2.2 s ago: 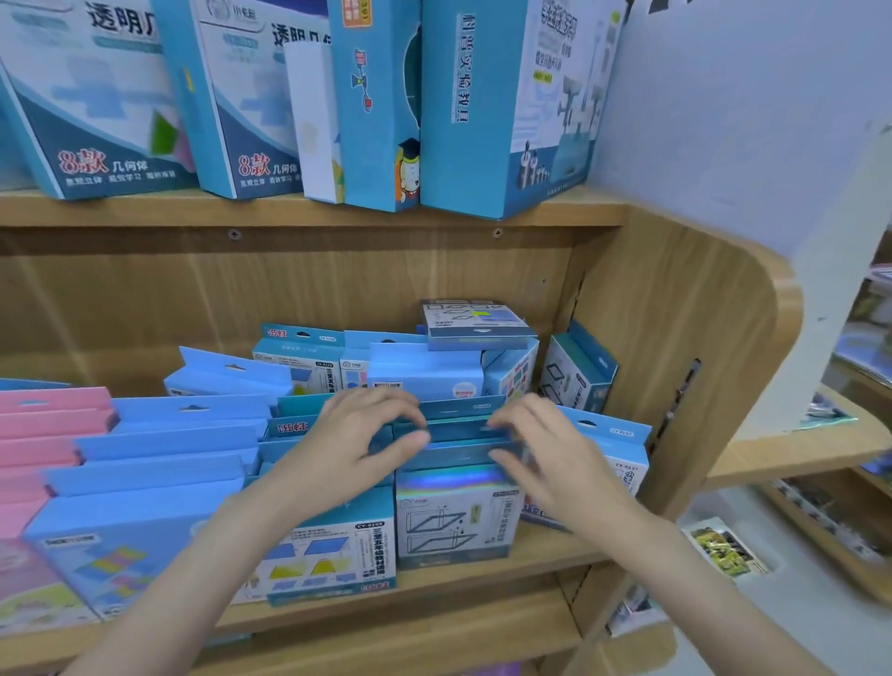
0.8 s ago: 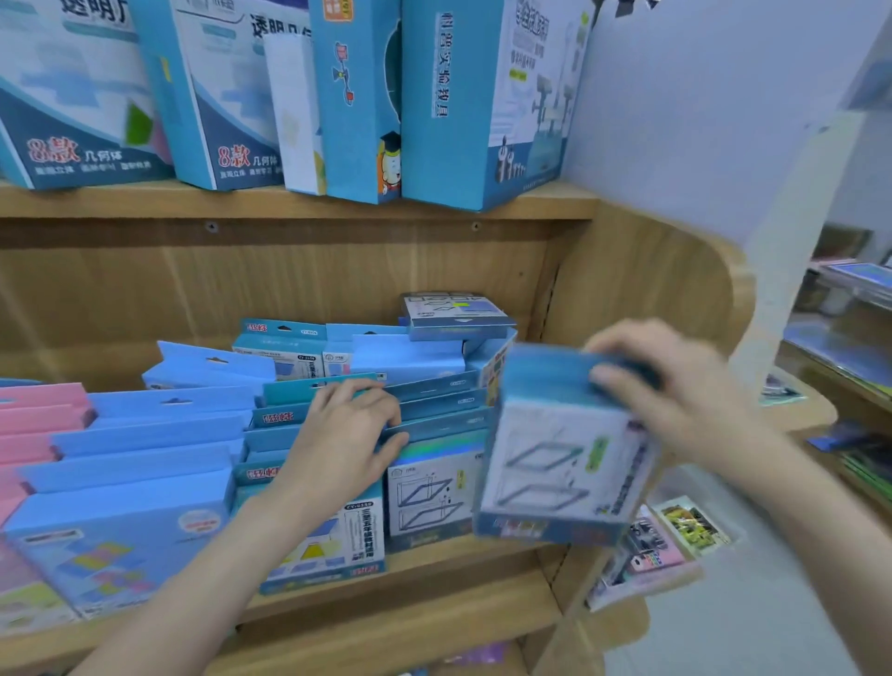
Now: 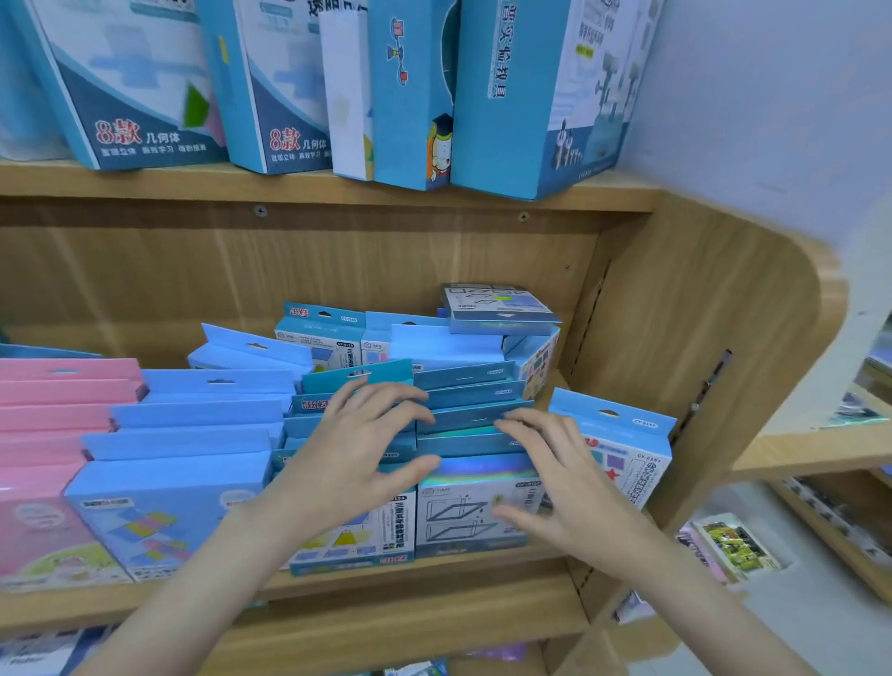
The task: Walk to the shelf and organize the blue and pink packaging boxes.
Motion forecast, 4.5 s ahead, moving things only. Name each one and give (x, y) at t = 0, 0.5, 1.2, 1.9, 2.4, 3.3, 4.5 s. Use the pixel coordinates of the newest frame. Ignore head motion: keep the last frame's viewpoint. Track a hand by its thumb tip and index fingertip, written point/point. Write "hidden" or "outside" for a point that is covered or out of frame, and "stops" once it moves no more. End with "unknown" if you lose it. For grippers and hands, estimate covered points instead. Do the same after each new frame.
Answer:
teal box with parallelogram drawings: (499, 307) (499, 307) (499, 307) (510, 276) (550, 276) (576, 316) (464, 363)
light blue box with colorful shapes: (616, 453) (597, 466) stops
left hand: (440, 454)/(432, 424) (458, 423)/(456, 413) (442, 377)/(443, 375) (446, 388)/(436, 382) (445, 391)/(443, 376) (440, 480)/(440, 416) (441, 472)/(435, 420)
right hand: (484, 507)/(491, 420) (608, 413)/(589, 396) (565, 316)/(563, 297) (567, 267)/(549, 255) (621, 255)/(604, 252) (663, 280)/(653, 294) (542, 395)/(548, 387)

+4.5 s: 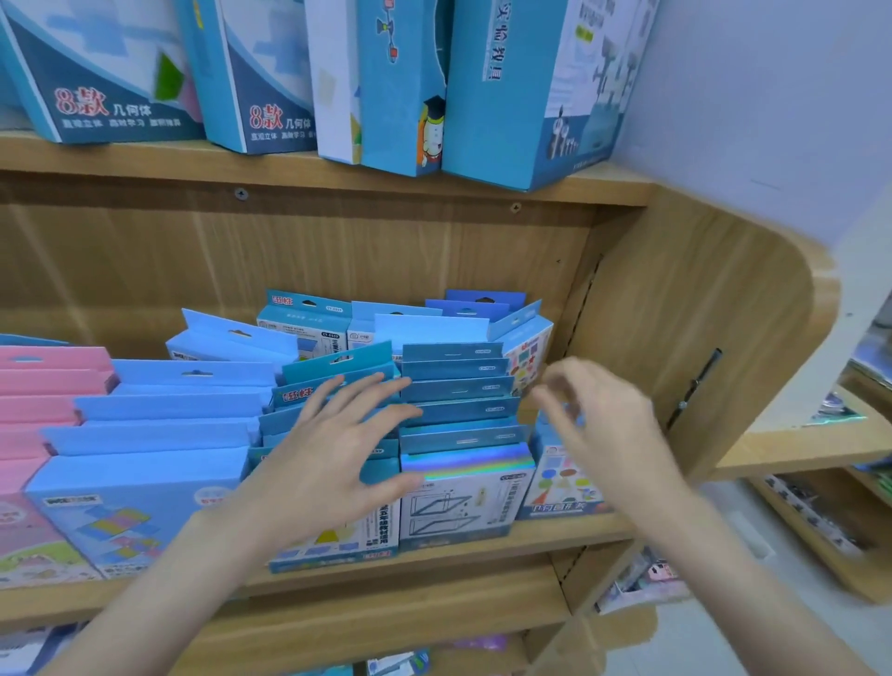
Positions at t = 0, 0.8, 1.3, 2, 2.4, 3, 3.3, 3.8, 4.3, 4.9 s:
light blue box with colorful shapes: (521, 348) (565, 367) (578, 388) stops
blue-tabbed box with green circle picture: (467, 309) (467, 309) (467, 309) (525, 327) (522, 323) (590, 268) (491, 283) (5, 228) outside outside
left hand: (427, 470)/(421, 415) (436, 458)/(426, 429) (438, 392)/(433, 373) (443, 386)/(436, 370) (423, 373)/(416, 369) (456, 405)/(448, 370) (321, 380)/(326, 368) outside outside outside
right hand: (532, 391)/(538, 383) (564, 315)/(544, 314) (525, 318)/(515, 302) (566, 280)/(556, 282) (551, 276)/(549, 278) (669, 210)/(654, 216) (546, 177)/(541, 176) (64, 122)/(64, 120) outside outside

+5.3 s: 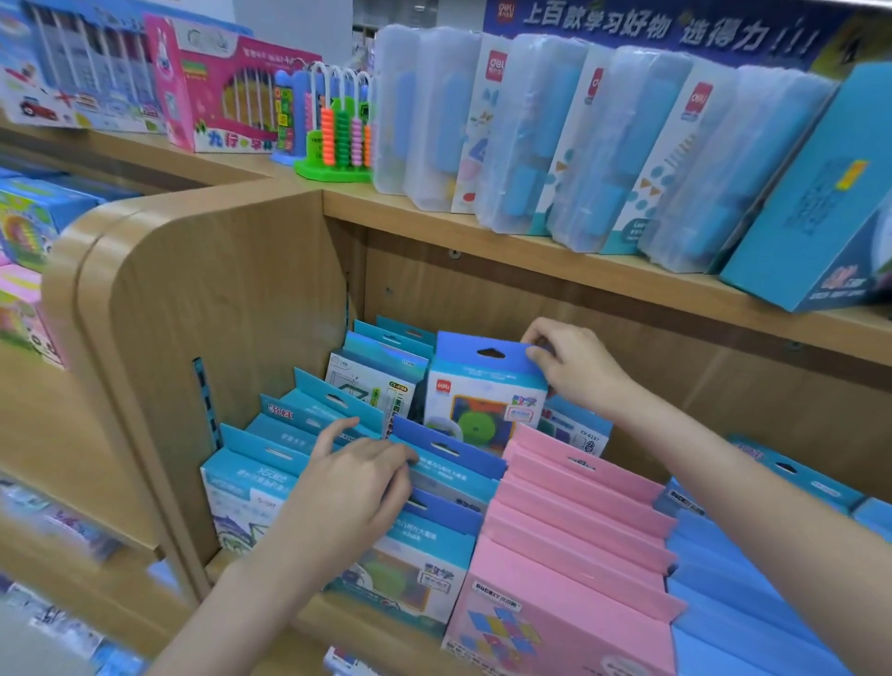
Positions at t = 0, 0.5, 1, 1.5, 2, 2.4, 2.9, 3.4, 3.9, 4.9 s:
blue-tabbed box with green circle picture: (484, 394) (454, 416) stops
light blue box with colorful shapes: (574, 426) (574, 426) (538, 407) (554, 413) (560, 418) (797, 422) outside outside outside outside
left hand: (401, 459)/(408, 471) (400, 466)/(406, 469) (402, 468)/(411, 452) (446, 476)/(451, 466) (449, 476)/(458, 466) (566, 511)/(579, 492) outside outside outside outside
right hand: (527, 346)/(522, 354) (488, 400)/(481, 408) (486, 419)/(489, 413) (564, 429)/(567, 406) (565, 430)/(558, 392) (844, 446)/(866, 379) outside outside outside outside

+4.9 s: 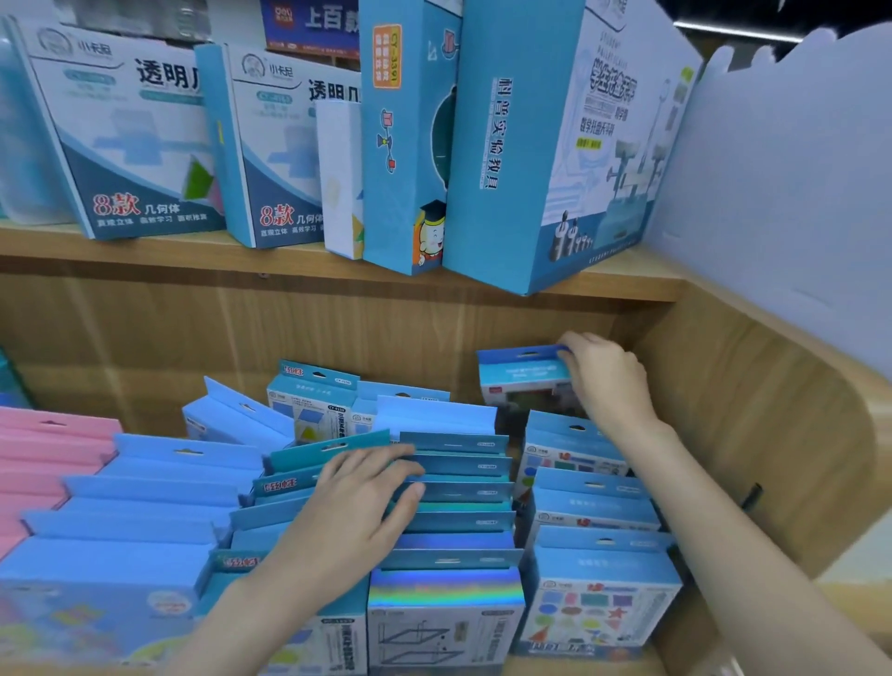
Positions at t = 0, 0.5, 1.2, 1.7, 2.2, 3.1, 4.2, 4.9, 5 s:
blue-tabbed box with green circle picture: (527, 379) (504, 369) outside (36, 380) (24, 383) stops
light blue box with pinwheel picture: (435, 417) (435, 417) hidden hidden hidden (450, 408) (324, 343) (237, 388) (237, 388)
left hand: (415, 491)/(434, 460) (342, 448)/(356, 441) outside outside outside (348, 484)/(348, 460) (172, 439)/(222, 399) (133, 437)/(196, 419) (98, 434)/(191, 416)
right hand: (557, 350)/(557, 342) (584, 296)/(580, 287) outside (58, 365)/(68, 373) (236, 363)/(212, 365) (462, 386)/(462, 392) (356, 312)/(357, 309) (246, 358)/(244, 350) (291, 354)/(296, 344)

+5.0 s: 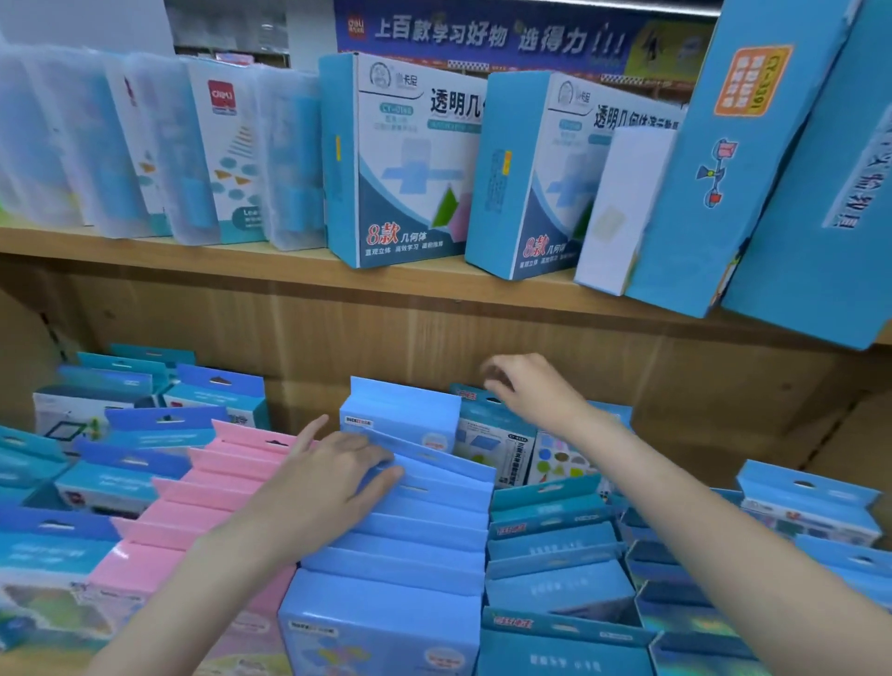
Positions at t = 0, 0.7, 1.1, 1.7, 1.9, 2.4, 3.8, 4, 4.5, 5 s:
teal box with yellow triangles picture: (492, 436) (528, 383) (501, 368) (163, 346) (125, 346) (35, 334) (596, 397) (620, 395) (639, 434) (554, 453)
left hand: (391, 476)/(401, 443) (425, 458)/(415, 440) (349, 461)/(355, 456) outside/(23, 455) outside outside (424, 515)/(433, 446) (456, 502)/(462, 454) (555, 535)/(543, 496) (573, 579)/(530, 501)
right hand: (481, 381)/(477, 370) (549, 387)/(562, 347) (538, 393)/(550, 335) (220, 341)/(244, 279) (177, 338)/(196, 273) (111, 338)/(122, 274) (641, 405)/(672, 360) (668, 404)/(700, 359) (689, 429)/(700, 379) (578, 457)/(573, 420)

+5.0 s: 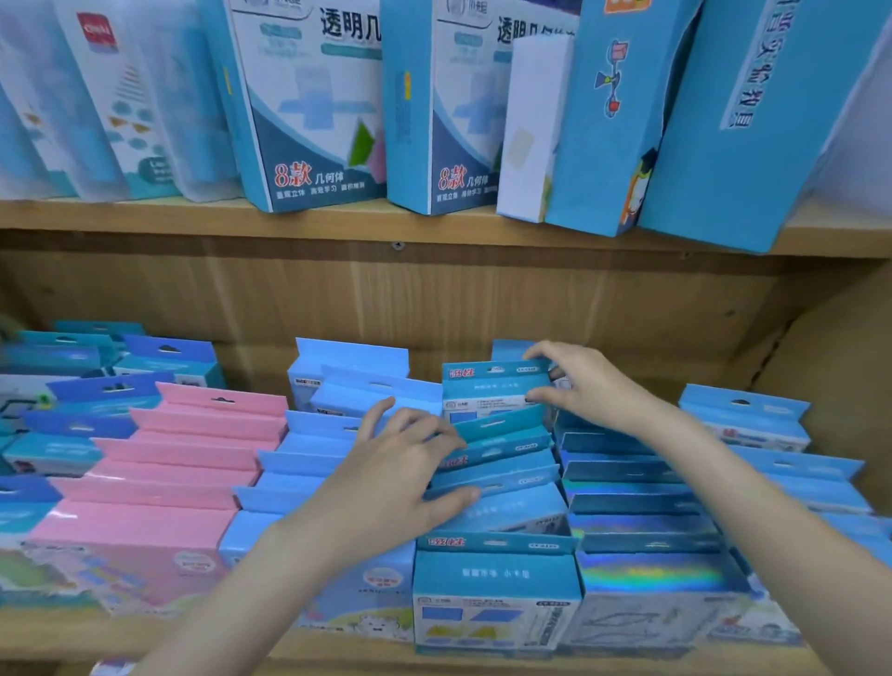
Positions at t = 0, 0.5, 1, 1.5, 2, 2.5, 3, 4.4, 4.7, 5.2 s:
teal box with yellow triangles picture: (495, 389) (480, 370) (480, 370) (480, 370) (480, 370) (480, 370) hidden hidden hidden hidden
teal and white box with cube frame picture: (499, 424) (494, 423) (505, 415) (505, 388) (519, 326) (297, 274) outside outside outside outside
left hand: (493, 494)/(470, 435) (481, 489)/(467, 449) (471, 474)/(463, 453) (466, 474)/(462, 453) (413, 422)/(412, 425) (140, 418)/(183, 400) outside outside outside outside
right hand: (522, 393)/(518, 359) (506, 397)/(510, 398) (523, 379)/(526, 383) (519, 322)/(525, 326) (586, 287)/(583, 298) (369, 213)/(369, 223) (15, 220)/(12, 229) outside outside outside

